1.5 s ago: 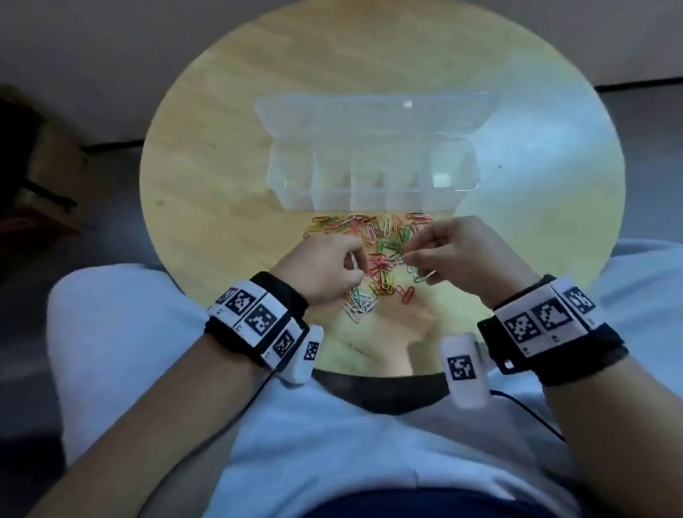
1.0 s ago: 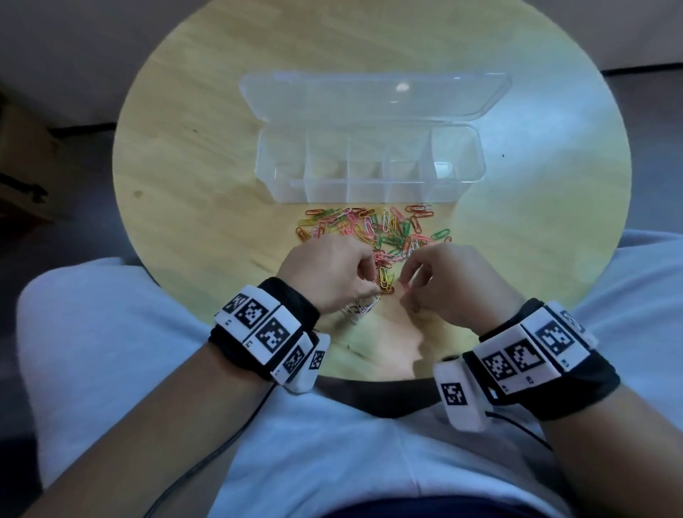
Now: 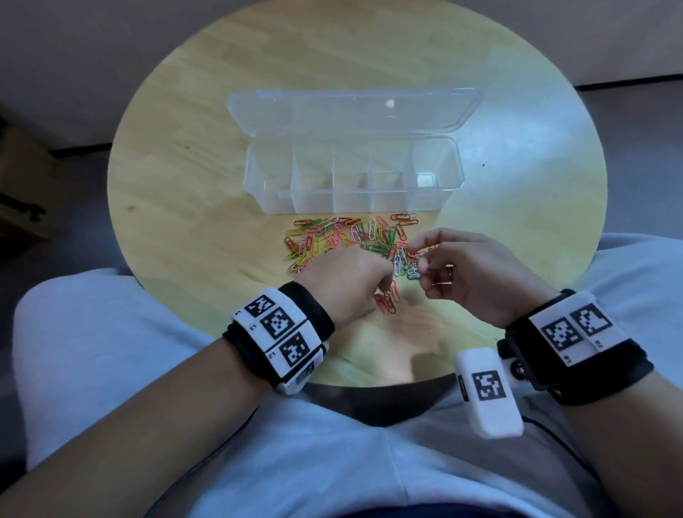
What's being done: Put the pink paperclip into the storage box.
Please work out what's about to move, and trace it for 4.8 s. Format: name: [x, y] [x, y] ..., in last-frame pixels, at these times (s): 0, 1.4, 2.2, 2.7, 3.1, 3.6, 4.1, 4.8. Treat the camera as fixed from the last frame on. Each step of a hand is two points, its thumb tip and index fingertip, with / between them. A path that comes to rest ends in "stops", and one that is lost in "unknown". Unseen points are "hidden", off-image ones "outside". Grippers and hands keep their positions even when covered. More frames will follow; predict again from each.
red paperclips: [448, 273] hidden hidden hidden hidden [454, 229] hidden hidden
left hand: [372, 291]/[386, 286] [380, 294]/[379, 289] [349, 259]/[342, 271] [368, 270]/[361, 266] [352, 247]/[332, 262] [389, 180]/[375, 218] [416, 140]/[431, 160] [440, 155]/[465, 149]
right hand: [431, 268]/[412, 253] [371, 313]/[391, 300] [369, 301]/[407, 296] [451, 269]/[453, 256] [444, 272]/[432, 265] [463, 243]/[439, 218] [471, 154]/[452, 136] [497, 165]/[481, 146]

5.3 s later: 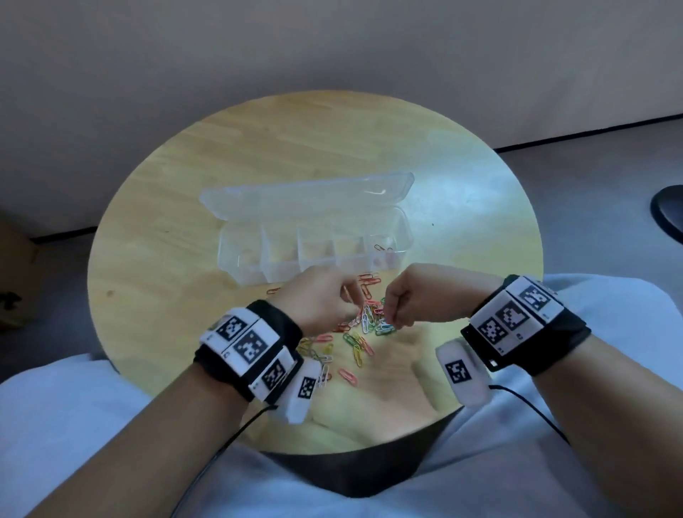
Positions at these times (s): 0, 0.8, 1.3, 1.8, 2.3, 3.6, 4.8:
silver paperclips: hidden [394, 307] [394, 299] [394, 291] [396, 290] hidden [368, 232]
silver paperclips: hidden hidden hidden hidden [339, 293] hidden [315, 234]
left hand: [358, 308]/[364, 307] [376, 319]/[366, 314] [364, 312]/[359, 311] [349, 291]/[361, 267] [348, 305]/[340, 298] [364, 316]/[350, 321] [308, 213]/[320, 231]
right hand: [399, 318]/[386, 325] [387, 330]/[383, 321] [394, 306]/[379, 303] [391, 300]/[385, 302] [383, 267]/[383, 287] [382, 316]/[384, 313] [353, 216]/[343, 224]

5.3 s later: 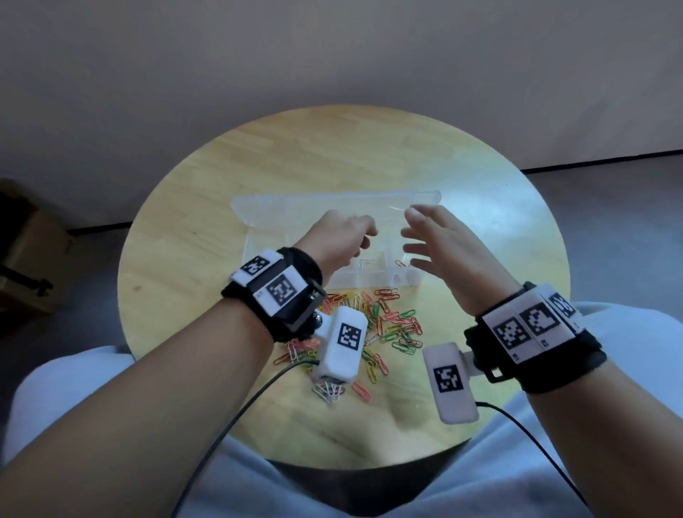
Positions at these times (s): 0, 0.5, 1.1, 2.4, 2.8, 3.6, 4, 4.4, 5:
left hand: [373, 226]/[377, 239] [375, 241]/[392, 238] [360, 370]/[362, 362] [323, 324]/[325, 341] [343, 338]/[344, 335] [328, 301]/[321, 320] [325, 264]/[323, 298] [309, 267]/[312, 284] [330, 231]/[347, 243]
right hand: [405, 209]/[404, 209] [428, 243]/[419, 241] [378, 362]/[386, 350] [390, 325]/[381, 343] [366, 323]/[363, 328] [368, 302]/[376, 310] [380, 296]/[365, 308] [347, 250]/[349, 249] [350, 203]/[348, 220]

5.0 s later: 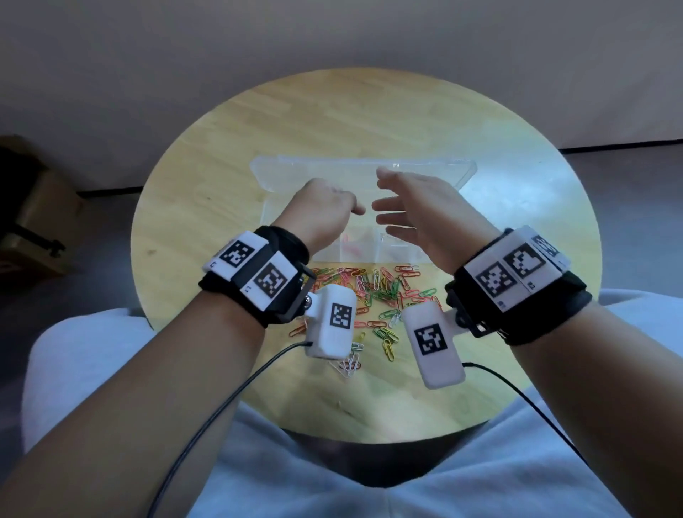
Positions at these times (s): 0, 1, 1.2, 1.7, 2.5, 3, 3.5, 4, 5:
pink paperclips: hidden hidden hidden hidden hidden hidden hidden [351, 245] [357, 220]
left hand: [352, 199]/[371, 213] [336, 306]/[337, 302] [339, 304]/[342, 297] [337, 305]/[339, 304] [329, 284]/[342, 273] [327, 278]/[345, 281] [335, 292]/[349, 291] [346, 250]/[351, 241] [351, 211]/[358, 206]
right hand: [377, 169]/[372, 188] [363, 312]/[354, 312] [355, 321]/[351, 317] [359, 330]/[372, 328] [385, 299]/[395, 313] [393, 263]/[390, 269] [359, 291]/[355, 289] [408, 254]/[419, 252] [402, 195]/[389, 185]

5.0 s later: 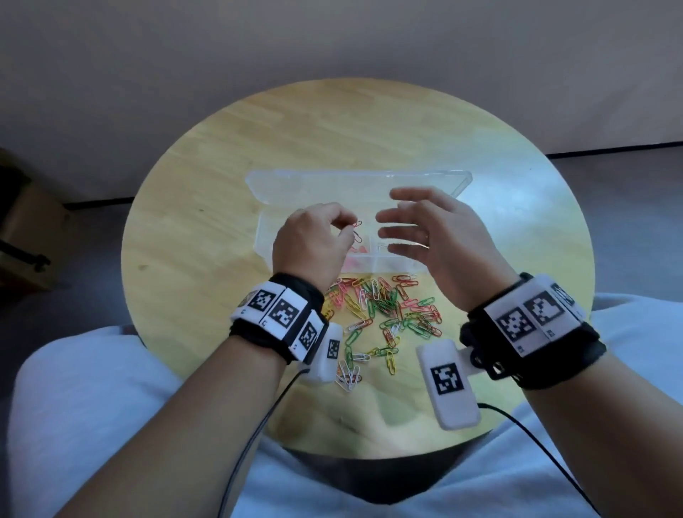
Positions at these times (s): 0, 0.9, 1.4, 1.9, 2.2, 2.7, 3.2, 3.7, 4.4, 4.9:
left hand: [350, 222]/[357, 216] [319, 302]/[327, 301] [314, 332]/[324, 321] [319, 316]/[320, 319] [324, 298]/[326, 299] [297, 277]/[296, 298] [315, 325]/[317, 327] [315, 318]/[320, 318] [321, 312]/[320, 314] [330, 290]/[318, 310]
right hand: [402, 206]/[389, 195] [355, 293]/[355, 290] [339, 286]/[327, 288] [359, 312]/[349, 305] [359, 314]/[356, 303] [387, 295]/[387, 295] [358, 315]/[364, 313] [367, 313]/[370, 318] [372, 305]/[363, 295] [397, 304]/[398, 310]

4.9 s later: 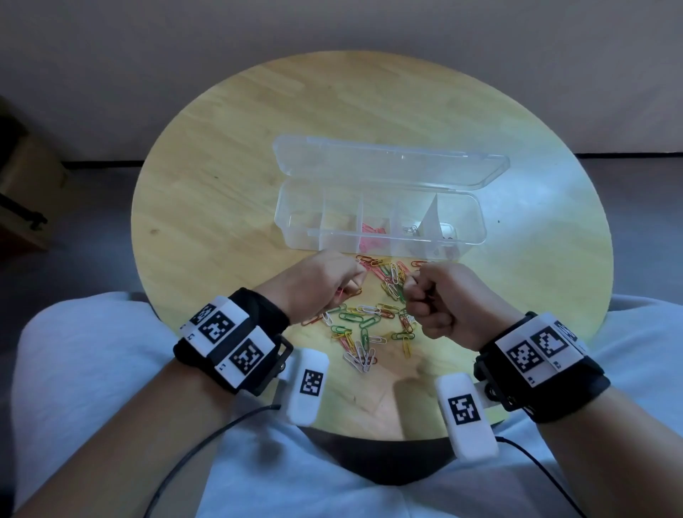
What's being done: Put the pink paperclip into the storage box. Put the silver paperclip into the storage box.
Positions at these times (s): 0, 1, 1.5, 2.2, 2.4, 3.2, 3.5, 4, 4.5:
left hand: [355, 269]/[344, 288] [386, 237]/[371, 250] [369, 207]/[381, 210] [403, 199]/[396, 180] [403, 213]/[415, 185] [364, 342]/[347, 339] [365, 335]/[356, 335] [357, 311]/[359, 304] [348, 293]/[336, 308]
right hand: [420, 289]/[423, 294] [409, 245]/[407, 241] [395, 183]/[386, 183] [510, 223]/[489, 212] [473, 242]/[461, 236] [371, 348]/[371, 336] [383, 348]/[390, 342] [414, 296]/[406, 283] [384, 329]/[371, 331]

